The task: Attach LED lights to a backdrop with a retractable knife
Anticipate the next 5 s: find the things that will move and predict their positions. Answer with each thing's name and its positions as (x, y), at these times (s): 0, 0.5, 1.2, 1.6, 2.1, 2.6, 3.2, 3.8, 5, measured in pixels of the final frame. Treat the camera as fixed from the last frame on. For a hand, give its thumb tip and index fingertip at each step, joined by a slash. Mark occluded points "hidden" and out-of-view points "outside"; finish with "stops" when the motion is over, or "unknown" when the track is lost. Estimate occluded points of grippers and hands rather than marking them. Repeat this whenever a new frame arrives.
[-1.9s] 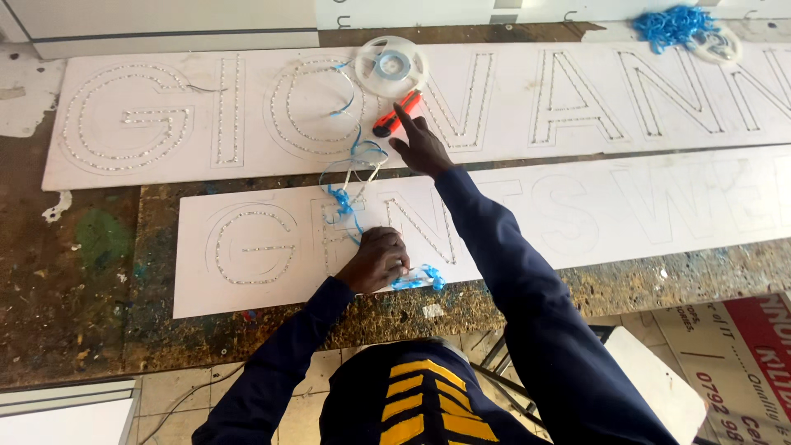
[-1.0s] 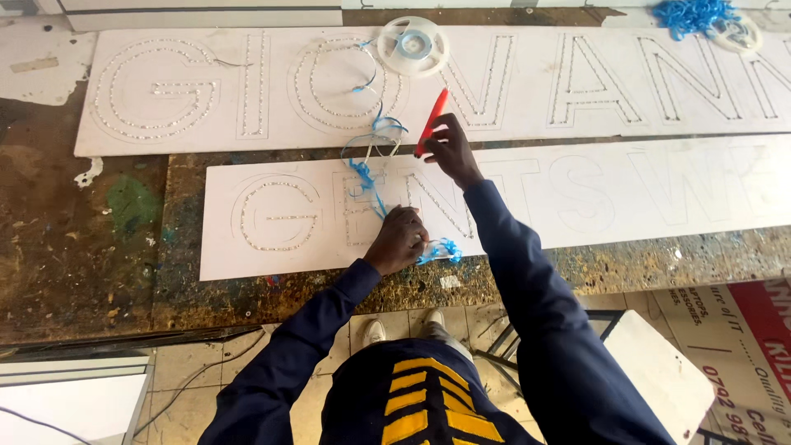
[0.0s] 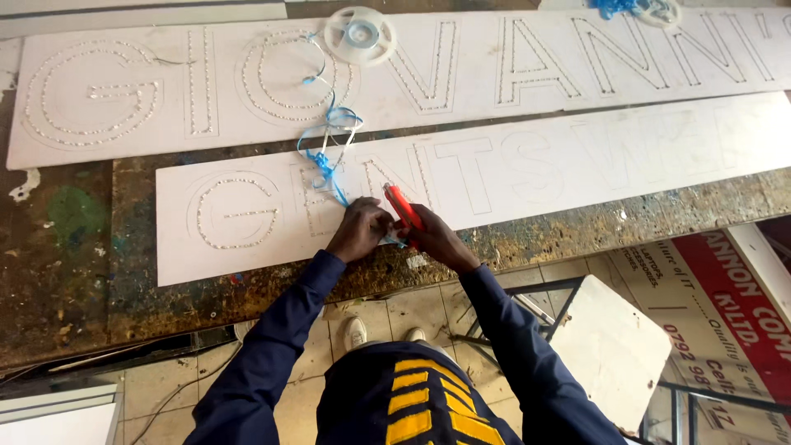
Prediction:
red retractable utility knife: (403, 208) (405, 205) (405, 203) (409, 205) (407, 212) (408, 214) (417, 230) (413, 244) (411, 245)
right hand: (400, 230)/(397, 209) (404, 217)/(403, 211) (404, 220)/(402, 204) (407, 224)/(406, 206) (408, 235)/(411, 214) (410, 236)/(410, 215) (416, 250)/(415, 218) (410, 270)/(410, 237) (405, 269)/(409, 235)

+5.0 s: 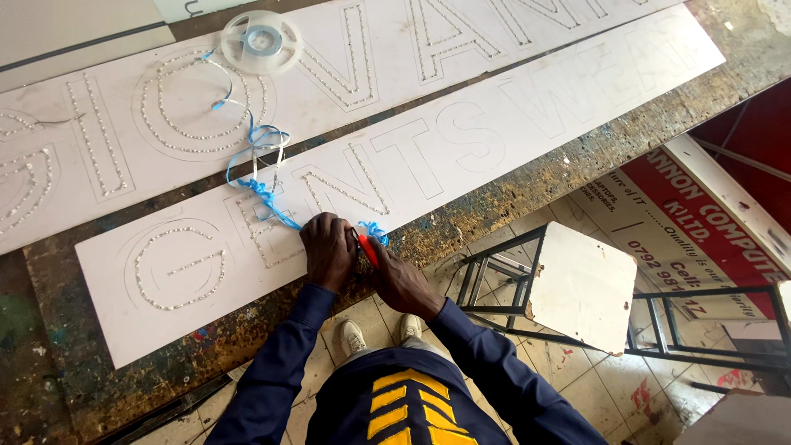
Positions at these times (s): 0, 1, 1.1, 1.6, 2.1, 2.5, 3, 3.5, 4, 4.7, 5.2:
red retractable utility knife: (368, 251) (346, 229) (343, 228) (356, 256) (347, 253) (359, 248) (352, 205) stops
left hand: (348, 232)/(345, 233) (345, 230)/(343, 233) (346, 231)/(344, 234) (347, 232)/(343, 234) (345, 234)/(343, 235) (344, 232)/(345, 235) (337, 232)/(343, 234) (341, 243)/(347, 235) (340, 246)/(348, 236) (335, 238)/(339, 242) (339, 237)/(337, 241)
right hand: (370, 275)/(366, 239) (363, 273)/(360, 237) (365, 272)/(362, 237) (369, 277)/(367, 240) (361, 285)/(366, 241) (383, 254)/(382, 219) (356, 252)/(353, 231) (356, 240)/(355, 230) (350, 241)/(348, 224) (349, 239)/(346, 219) (350, 238)/(345, 217)

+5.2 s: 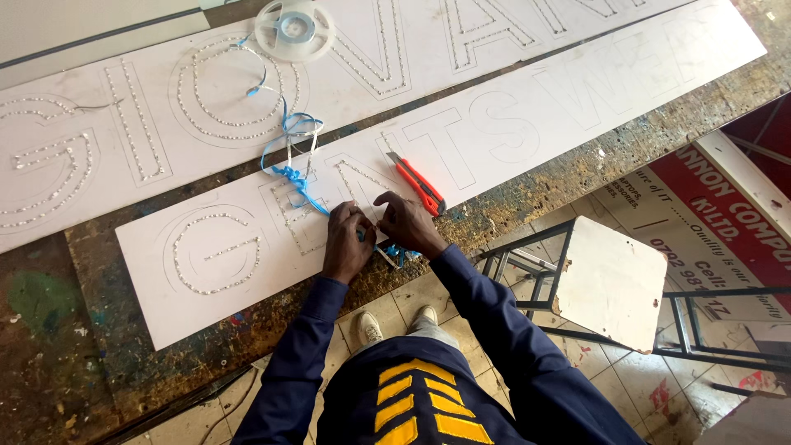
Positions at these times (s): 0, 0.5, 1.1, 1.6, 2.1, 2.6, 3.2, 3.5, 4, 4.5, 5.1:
white LED strip with curled blue backing: (298, 182) (299, 180) (297, 181) (297, 180) (301, 181) (298, 181) (297, 180) (298, 182) (298, 178) (296, 172) (352, 127)
left hand: (370, 225)/(369, 229) (373, 227)/(361, 207) (374, 225)/(362, 206) (373, 225)/(364, 207) (376, 222)/(368, 210) (395, 220)/(394, 214) (379, 196)/(381, 195) (382, 194)/(386, 193) (383, 182)/(387, 183) (379, 162)/(378, 164) (336, 173)/(337, 167)
right hand: (381, 226)/(376, 205) (375, 225)/(376, 199) (381, 224)/(388, 210) (380, 219)/(392, 210) (388, 178)/(390, 185) (395, 172)/(393, 178) (383, 218)/(380, 196) (392, 203)/(389, 206) (389, 185)/(389, 192) (394, 150)/(393, 145) (409, 158)/(414, 154)

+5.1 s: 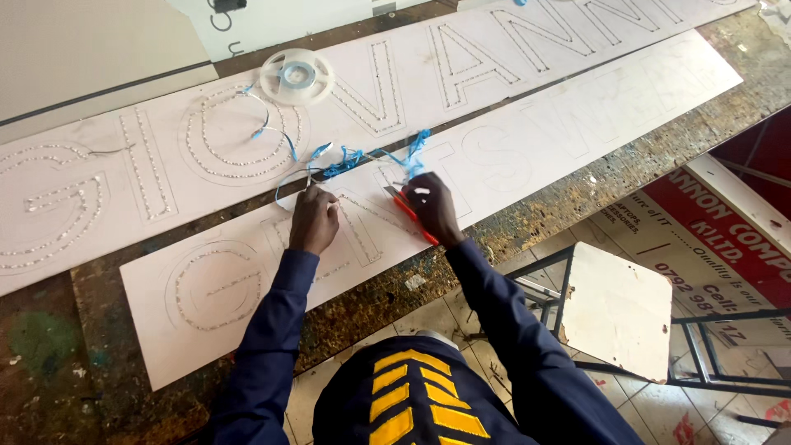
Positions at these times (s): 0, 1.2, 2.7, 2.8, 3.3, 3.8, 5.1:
red retractable utility knife: (412, 214) (407, 205) (506, 60) stops
white LED strip with curled blue backing: (349, 159) (349, 159) (413, 99) (424, 91) (428, 79) (426, 80) (457, 119)
left hand: (334, 207)/(334, 201) (341, 223)/(345, 202) (460, 100)/(458, 100) (481, 111)/(476, 96) (476, 112)/(477, 117) (476, 125)/(473, 128) (452, 74)/(454, 78)
right hand: (403, 190)/(407, 186) (402, 206)/(405, 201) (480, 97)/(474, 87) (481, 103)/(475, 92) (476, 130)/(472, 121) (475, 128)/(474, 124) (471, 105)/(460, 91)

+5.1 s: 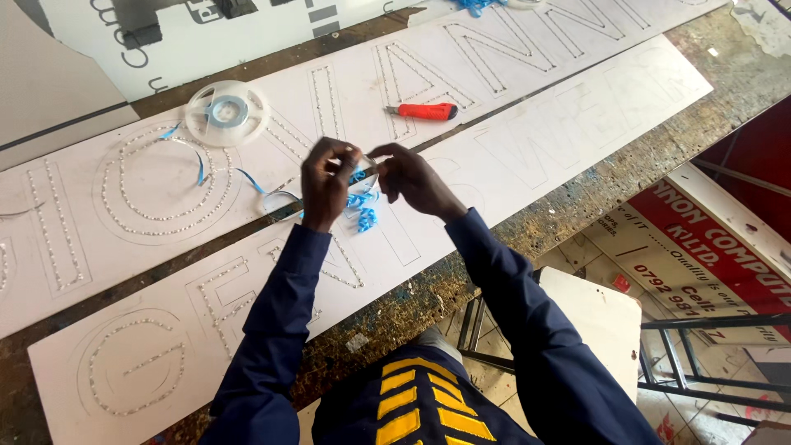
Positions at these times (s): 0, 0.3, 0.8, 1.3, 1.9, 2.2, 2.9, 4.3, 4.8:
white LED strip with curled blue backing: (358, 201) (349, 199) (477, 79) (454, 98) stops
left hand: (353, 147)/(357, 150) (292, 120)/(293, 120) (266, 88)/(265, 99) (354, 175)/(360, 173) (334, 198)/(337, 194) (340, 202)/(340, 195) (344, 209)/(342, 196) stops
right hand: (385, 173)/(371, 158) (411, 171)/(415, 181) (514, 84)/(516, 68) (367, 184)/(362, 182) (366, 208)/(367, 206) (364, 205)/(365, 205) stops

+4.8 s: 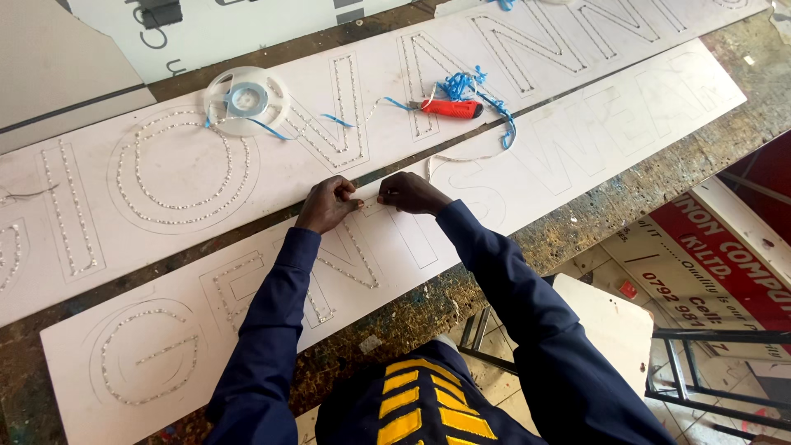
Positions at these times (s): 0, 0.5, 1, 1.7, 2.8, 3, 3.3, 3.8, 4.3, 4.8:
left hand: (361, 203)/(354, 192) (359, 205)/(353, 194) (359, 206)/(353, 194) (359, 209)/(352, 195) (358, 210)/(353, 196) (359, 210)/(354, 198) (358, 211)/(355, 201) (384, 224)/(391, 202) (420, 237)/(401, 202) (420, 246)/(395, 210)
right hand: (378, 197)/(381, 199) (378, 200)/(378, 199) (377, 200)/(377, 200) (377, 198)/(378, 199) (398, 193)/(401, 188) (398, 194)/(402, 189) (398, 194)/(402, 191) (398, 192)/(405, 189) (400, 193)/(405, 189) (411, 184)/(418, 182)

